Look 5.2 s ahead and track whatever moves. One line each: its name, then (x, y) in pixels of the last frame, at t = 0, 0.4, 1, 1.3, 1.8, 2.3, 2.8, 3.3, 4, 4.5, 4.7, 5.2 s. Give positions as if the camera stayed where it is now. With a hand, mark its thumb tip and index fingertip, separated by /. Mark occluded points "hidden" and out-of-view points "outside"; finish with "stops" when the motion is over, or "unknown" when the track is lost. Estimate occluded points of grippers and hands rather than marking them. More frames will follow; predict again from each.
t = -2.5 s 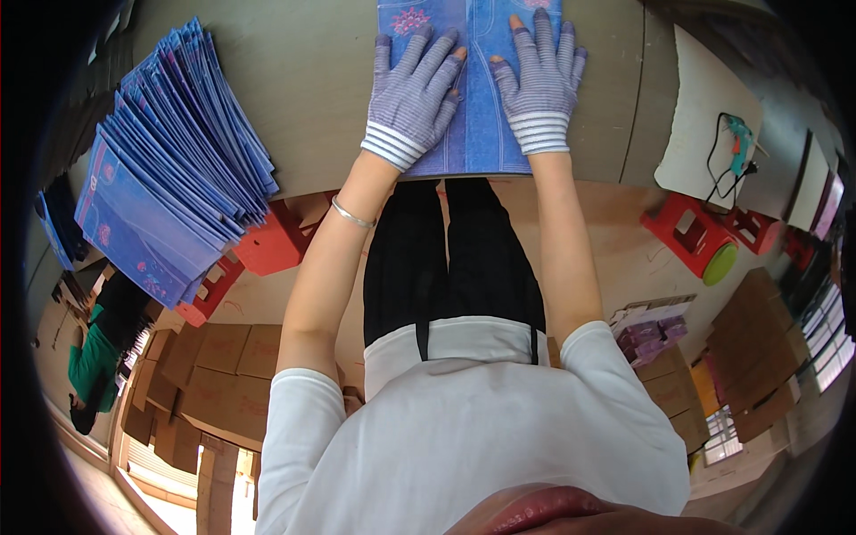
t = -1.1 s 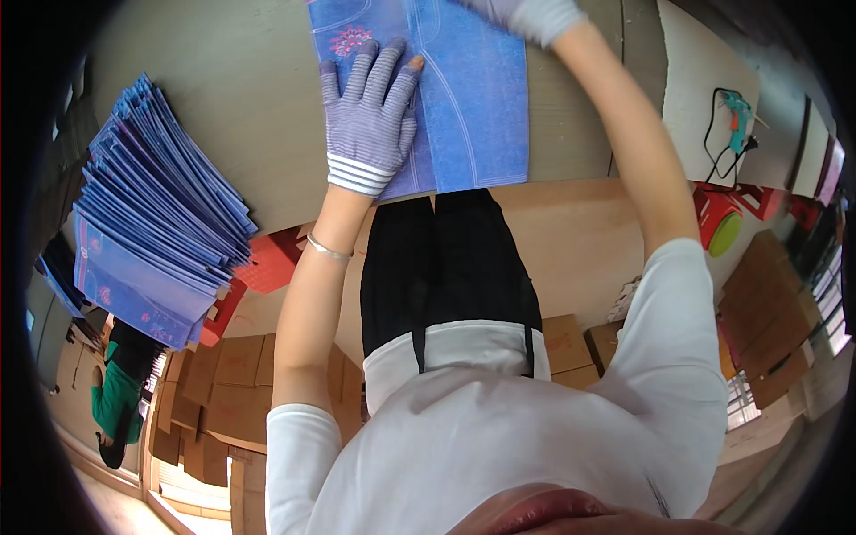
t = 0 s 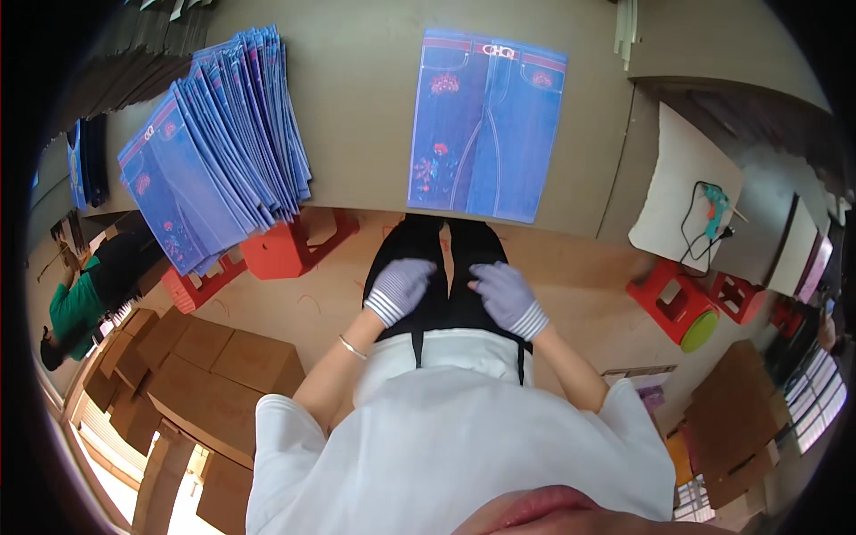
blue jeans-print bag: (484, 128) (498, 111) (205, 166) (228, 155) (223, 151) (231, 155) hidden hidden hidden hidden hidden hidden
bundle of blue jeans-print bags: (191, 174) (191, 174) (191, 174) (223, 158) (215, 153) (225, 157) (229, 120) (485, 92) (473, 73) (487, 93) (496, 93) (453, 126)
left hand: (421, 272)/(431, 257) (464, 140)/(454, 133) (180, 196)/(151, 207) (203, 177)/(193, 170) (197, 176)/(189, 157) (214, 183)/(212, 168) (214, 211)/(198, 172) (356, 101)/(370, 76) (361, 106)/(378, 72) (340, 80)/(376, 70) (391, 86)/(389, 65) (405, 123)/(396, 119)
right hand: (490, 288)/(477, 276) (553, 151)/(565, 135) (253, 154)/(263, 140) (254, 155)/(290, 107) (245, 149)/(294, 94) (238, 167)/(280, 95) (326, 183)/(350, 69) (561, 145)/(559, 115) (449, 226)/outside (663, 21)/outside (593, 8)/(580, 0) (600, 74)/(571, 75)

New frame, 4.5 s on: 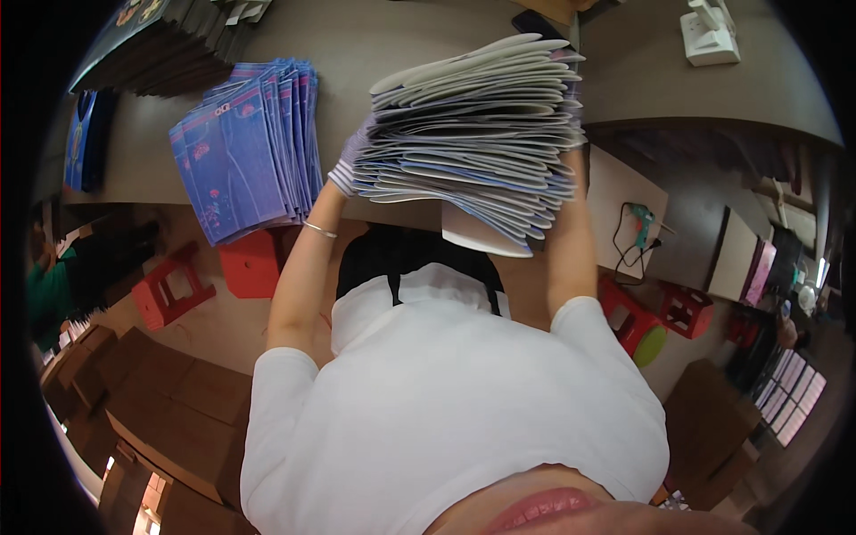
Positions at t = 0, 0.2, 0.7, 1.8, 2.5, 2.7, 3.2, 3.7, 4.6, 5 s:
bundle of blue jeans-print bags: (468, 140) (472, 142) (435, 167) (498, 163) (389, 219) (395, 215) (399, 206) (399, 194) (407, 188) (450, 142)
left hand: (369, 121)/(390, 118) (401, 131)/(400, 116) (400, 162)/(388, 160) (417, 211)/(404, 175) (387, 256)/(360, 249) (391, 249)/(365, 245) (401, 246)/(371, 240) (421, 256)/(388, 242) (414, 243)/(390, 233) (428, 207)/(406, 198)
right hand: (580, 90)/(568, 67) (539, 84)/(531, 76) (542, 128)/(521, 130) (507, 171)/(509, 146) (444, 199)/(414, 174) (449, 203)/(416, 177) (455, 200)/(430, 178) (454, 194)/(431, 169) (457, 188)/(443, 171) (506, 126)/(493, 113)

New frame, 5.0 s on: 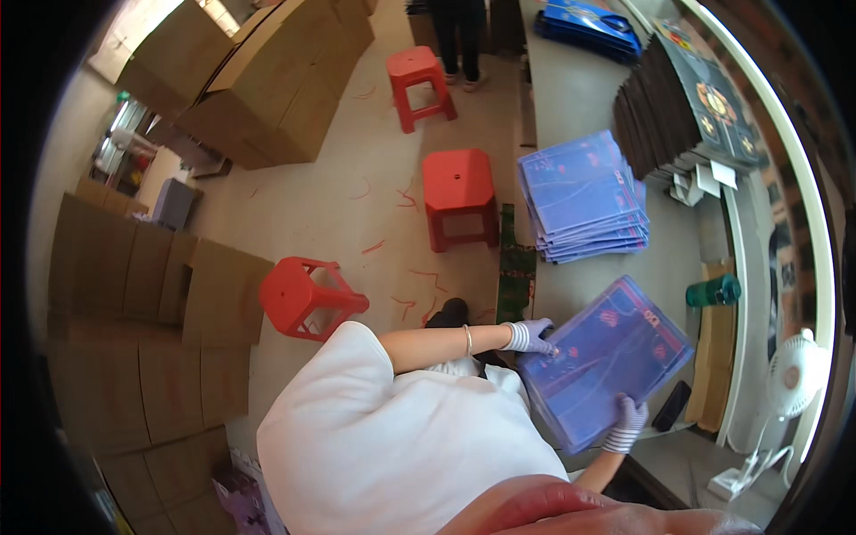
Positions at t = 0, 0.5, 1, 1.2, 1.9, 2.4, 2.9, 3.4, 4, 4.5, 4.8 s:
bundle of blue jeans-print bags: (605, 361) (612, 363) (563, 354) (558, 347) (625, 359) (617, 359) (638, 366) (606, 353) (601, 369) (578, 351) (578, 345)
left hand: (554, 351)/(554, 332) (576, 363)/(577, 360) (545, 325)/(532, 307) (553, 337)/(534, 308) (571, 339)/(595, 316) (576, 339)/(612, 286) (587, 339)/(614, 289) (573, 325)/(593, 305) (596, 332)/(610, 314) (591, 315)/(569, 302) (582, 329)/(566, 303)
right hand: (623, 398)/(628, 387) (587, 362)/(595, 364) (617, 376)/(628, 379) (583, 355)/(610, 361) (608, 401)/(635, 386) (639, 426)/(707, 390) (580, 327)/(630, 294) (684, 402)/(710, 376) (652, 373)/(646, 356) (622, 388)/(611, 381) (600, 358)/(616, 373)

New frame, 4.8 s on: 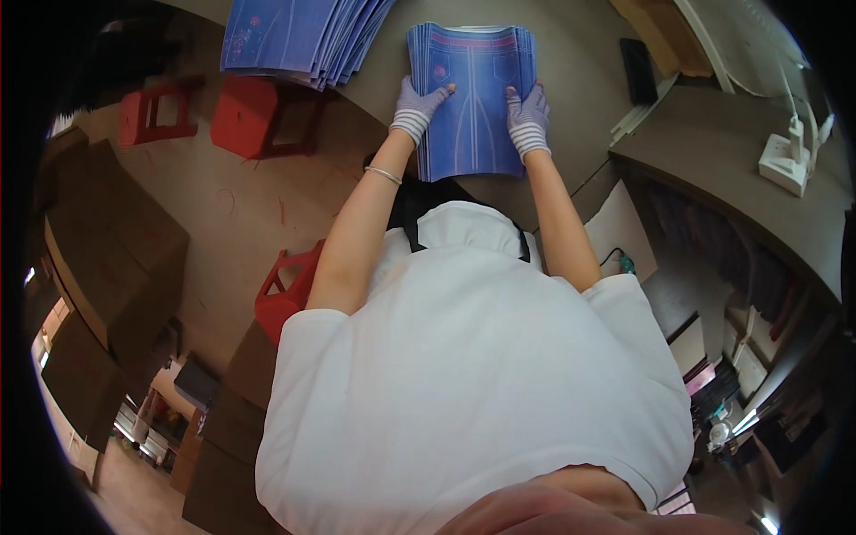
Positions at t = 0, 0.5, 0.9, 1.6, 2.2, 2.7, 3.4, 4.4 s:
bundle of blue jeans-print bags: (472, 102) (504, 93) (511, 66) (510, 69) (497, 83) (475, 109) (484, 152) hidden
left hand: (455, 88)/(419, 81) (461, 104)/(456, 81) (436, 78)/(427, 53) (440, 112)/(416, 36) (454, 58)/(441, 46) (446, 72)/(414, 75) (448, 114)/(441, 99) unknown
right hand: (506, 91)/(542, 85) (542, 104)/(546, 80) (529, 117)/(539, 87) unknown

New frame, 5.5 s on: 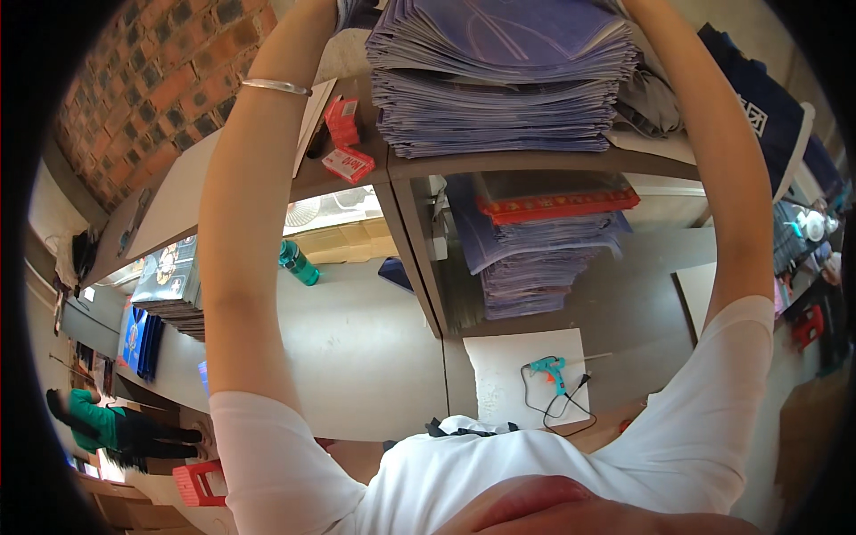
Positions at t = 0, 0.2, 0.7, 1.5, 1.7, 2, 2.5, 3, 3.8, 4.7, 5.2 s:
bundle of blue jeans-print bags: (502, 40) (502, 33) (481, 41) (499, 23) (512, 48) (500, 58) (499, 57) (510, 60) (512, 46) (494, 32) (515, 35)
left hand: outside outside (424, 69)/(459, 32) outside outside/(428, 4) (438, 28)/(442, 42) outside/(410, 12) (449, 18)/outside outside (506, 19)/outside (541, 28)/(519, 3)
right hand: outside outside (520, 94)/(515, 26) outside outside (538, 18)/(536, 30) outside/(554, 13) outside (636, 13)/(619, 0) (621, 22)/(608, 6) (608, 12)/(599, 5)

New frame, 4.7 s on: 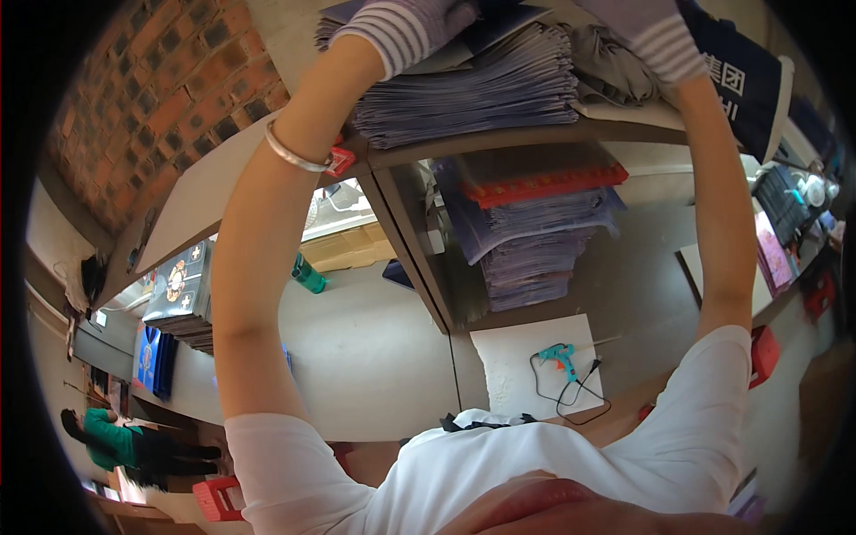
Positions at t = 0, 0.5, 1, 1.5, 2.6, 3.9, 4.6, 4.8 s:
bundle of blue jeans-print bags: (461, 24) (481, 25) (471, 23) (480, 29) (474, 34) (417, 44) (381, 38) (378, 37)
left hand: (471, 11)/outside (502, 14)/outside (480, 15)/outside (478, 21)/(469, 4) (383, 2)/(417, 11) (356, 62)/(362, 33) (365, 80)/(379, 62) (370, 81)/(383, 66)
right hand: outside outside (536, 63)/(528, 43) (542, 70)/(530, 52) outside (404, 21)/outside (399, 69)/(405, 16) (399, 57)/(401, 3)

